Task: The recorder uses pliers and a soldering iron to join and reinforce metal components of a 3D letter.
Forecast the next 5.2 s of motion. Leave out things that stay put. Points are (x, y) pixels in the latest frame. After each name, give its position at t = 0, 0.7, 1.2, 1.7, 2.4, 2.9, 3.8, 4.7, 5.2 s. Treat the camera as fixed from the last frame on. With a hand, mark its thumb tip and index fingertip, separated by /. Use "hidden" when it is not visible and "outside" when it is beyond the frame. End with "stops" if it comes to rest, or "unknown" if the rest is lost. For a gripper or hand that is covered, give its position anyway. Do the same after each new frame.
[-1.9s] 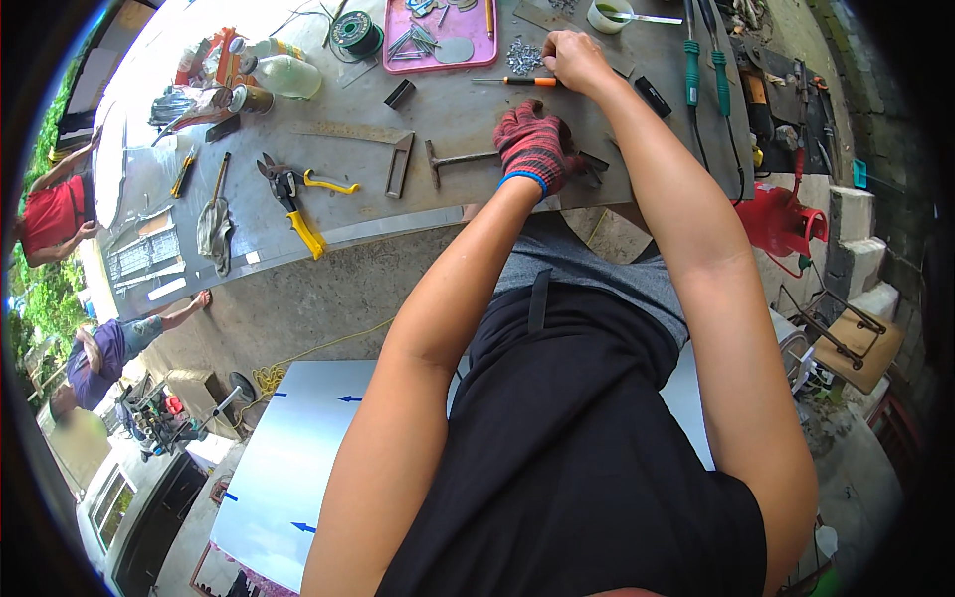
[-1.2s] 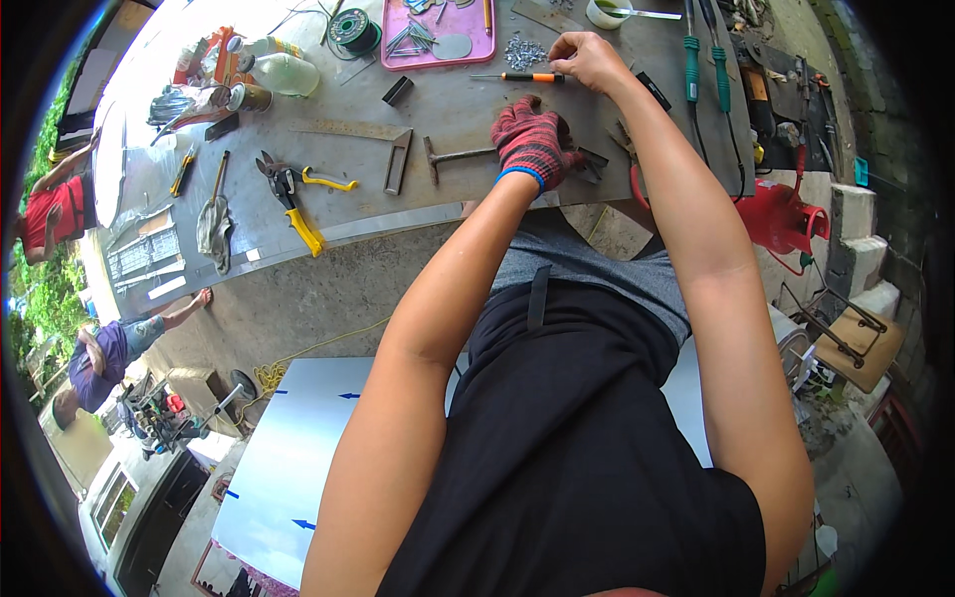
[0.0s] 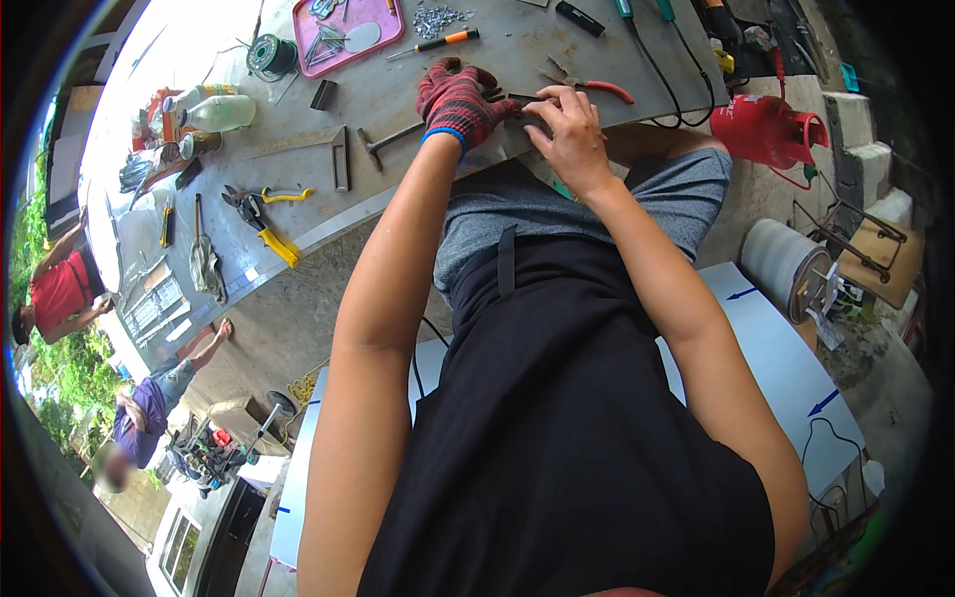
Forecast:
right hand: (532, 129)/(531, 112) (529, 131)/(527, 115) (535, 134)/(534, 113) (534, 133)/(530, 116) (506, 33)/(507, 24) (529, 92)/(532, 87) (528, 107)/(536, 102) outside outside

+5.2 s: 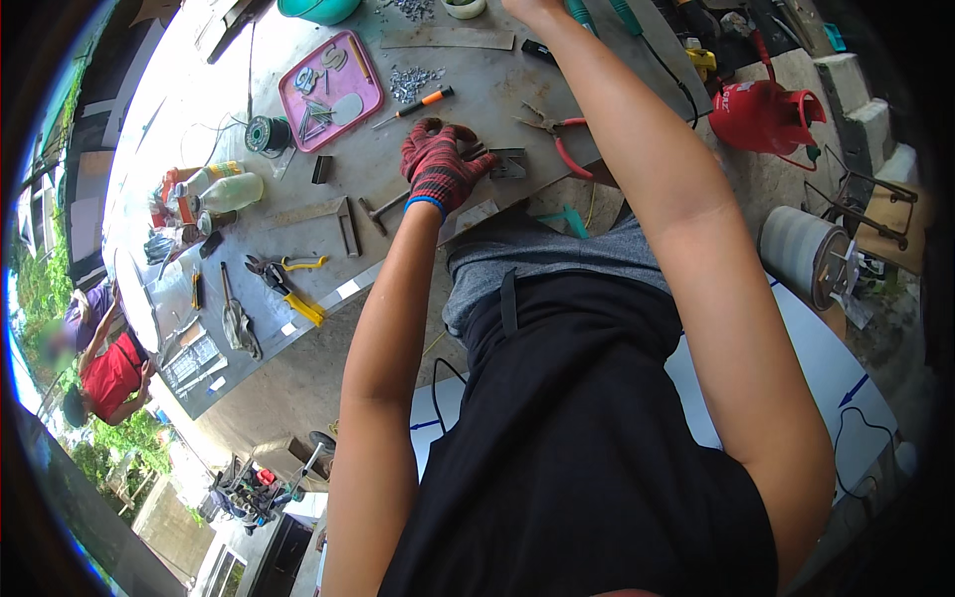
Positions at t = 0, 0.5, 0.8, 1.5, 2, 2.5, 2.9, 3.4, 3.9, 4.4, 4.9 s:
right hand: outside outside (565, 10)/(563, 12) (539, 140)/(538, 135) (533, 149)/(531, 143) (533, 157)/(532, 146) (532, 159)/(530, 149) (534, 160)/(532, 152) (547, 147)/(545, 138) outside outside

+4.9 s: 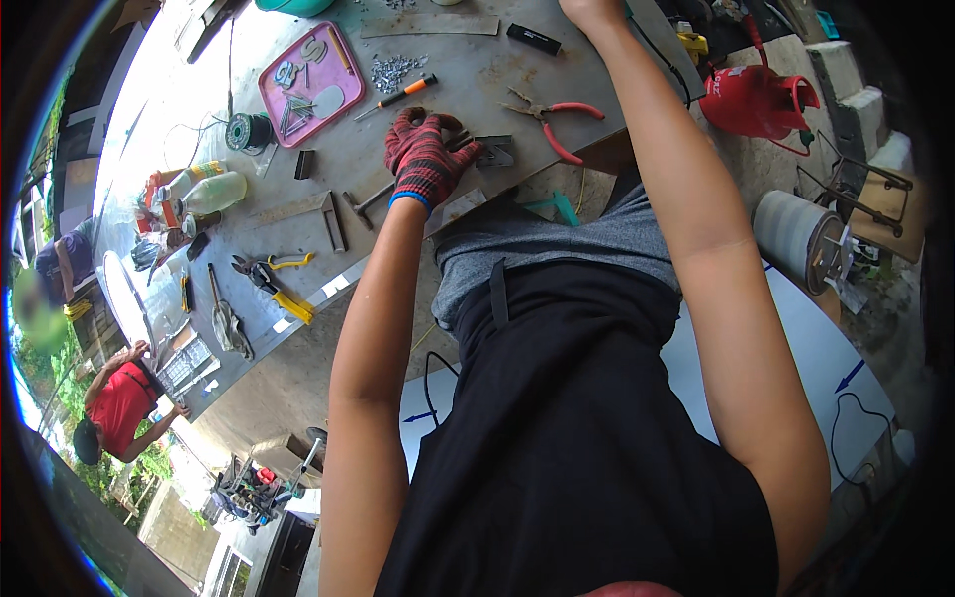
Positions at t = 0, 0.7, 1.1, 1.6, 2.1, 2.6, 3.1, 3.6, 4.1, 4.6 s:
green-handled soldering iron: outside outside outside (629, 44) (598, 194) (577, 196) (571, 192) stops
right hand: outside (565, 5)/outside (560, 4)/outside (659, 93)/(660, 51) (636, 238)/(627, 193) (622, 231)/(605, 195) (620, 233)/(600, 193) (620, 227)/(600, 188) (613, 225)/(598, 189) (614, 232)/(594, 186)

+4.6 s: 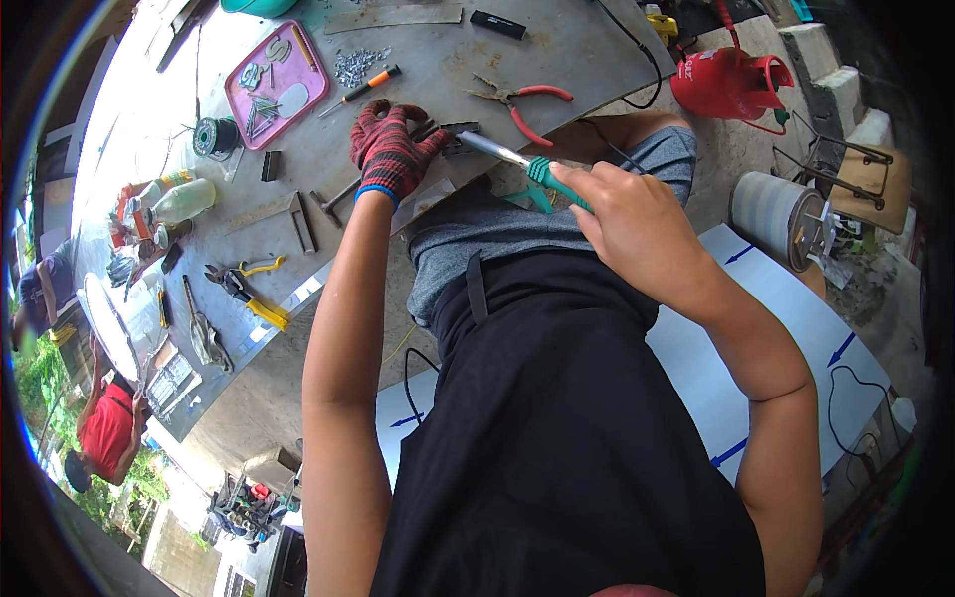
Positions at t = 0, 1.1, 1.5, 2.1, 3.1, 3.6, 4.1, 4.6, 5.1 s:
right hand: (585, 211)/(560, 165) (587, 216)/(565, 173) (582, 217)/(562, 173) (582, 219)/(562, 175) stops

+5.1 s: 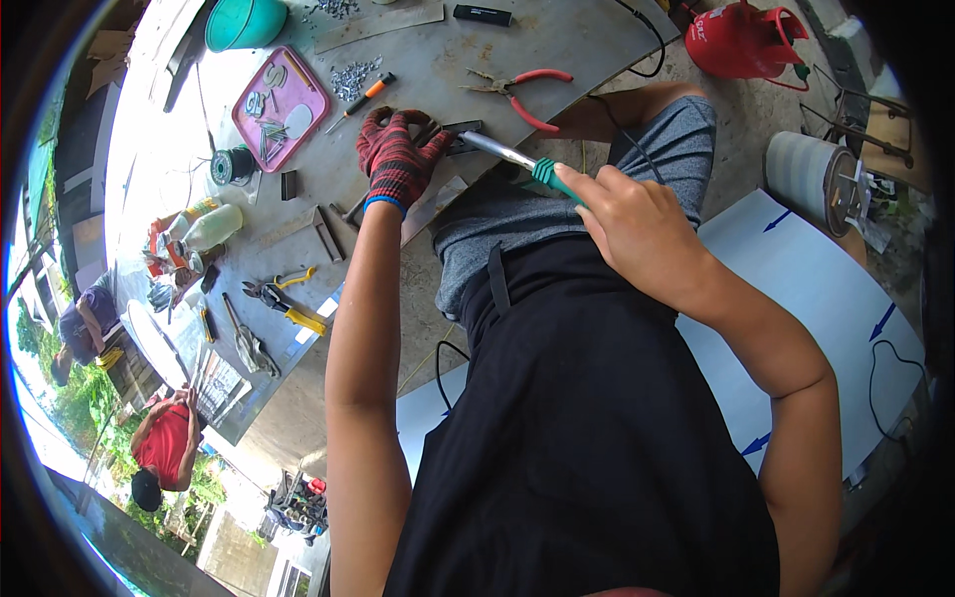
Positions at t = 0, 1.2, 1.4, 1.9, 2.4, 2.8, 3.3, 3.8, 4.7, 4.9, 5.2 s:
green-handled soldering iron: (542, 169) (544, 167) (546, 169) (543, 170) (541, 170) (555, 165) (602, 137) (550, 170) (535, 172) stops
right hand: (592, 215)/(567, 168) (589, 209)/(569, 164) (589, 210)/(569, 165) (589, 212)/(569, 169) (587, 213)/(567, 168) (603, 215)/(583, 165) (651, 191)/(635, 133) (600, 220)/(580, 172) (584, 211)/(564, 166) stops

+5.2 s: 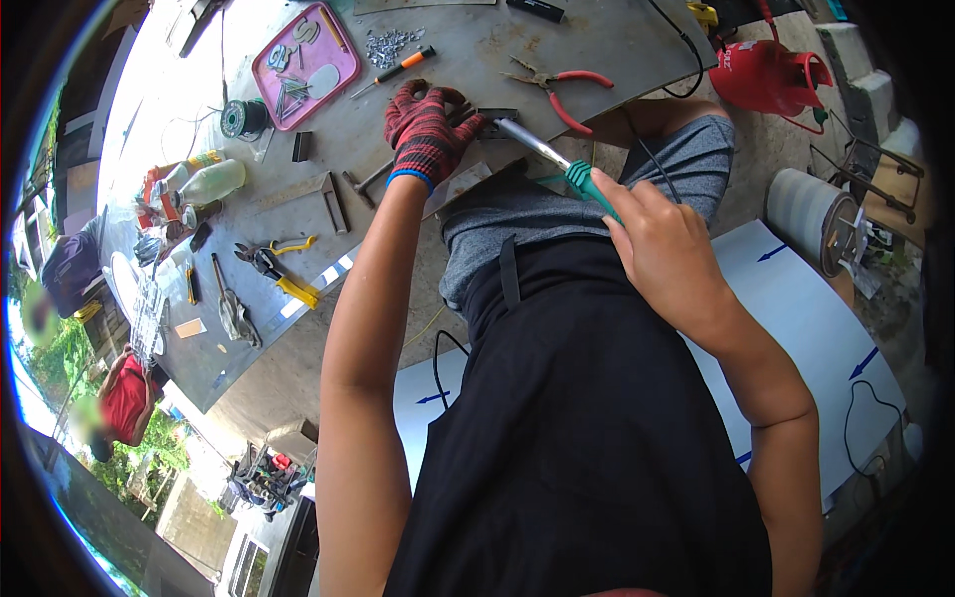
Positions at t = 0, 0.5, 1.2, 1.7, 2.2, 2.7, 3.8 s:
green-handled soldering iron: (576, 173) (575, 174) (579, 170) (639, 88) outside outside outside
right hand: (612, 220)/(601, 174) (613, 219)/(601, 173) (619, 220)/(604, 171) (684, 150)/(679, 92) (656, 25)/(668, 1) outside (519, 157)/(524, 102)

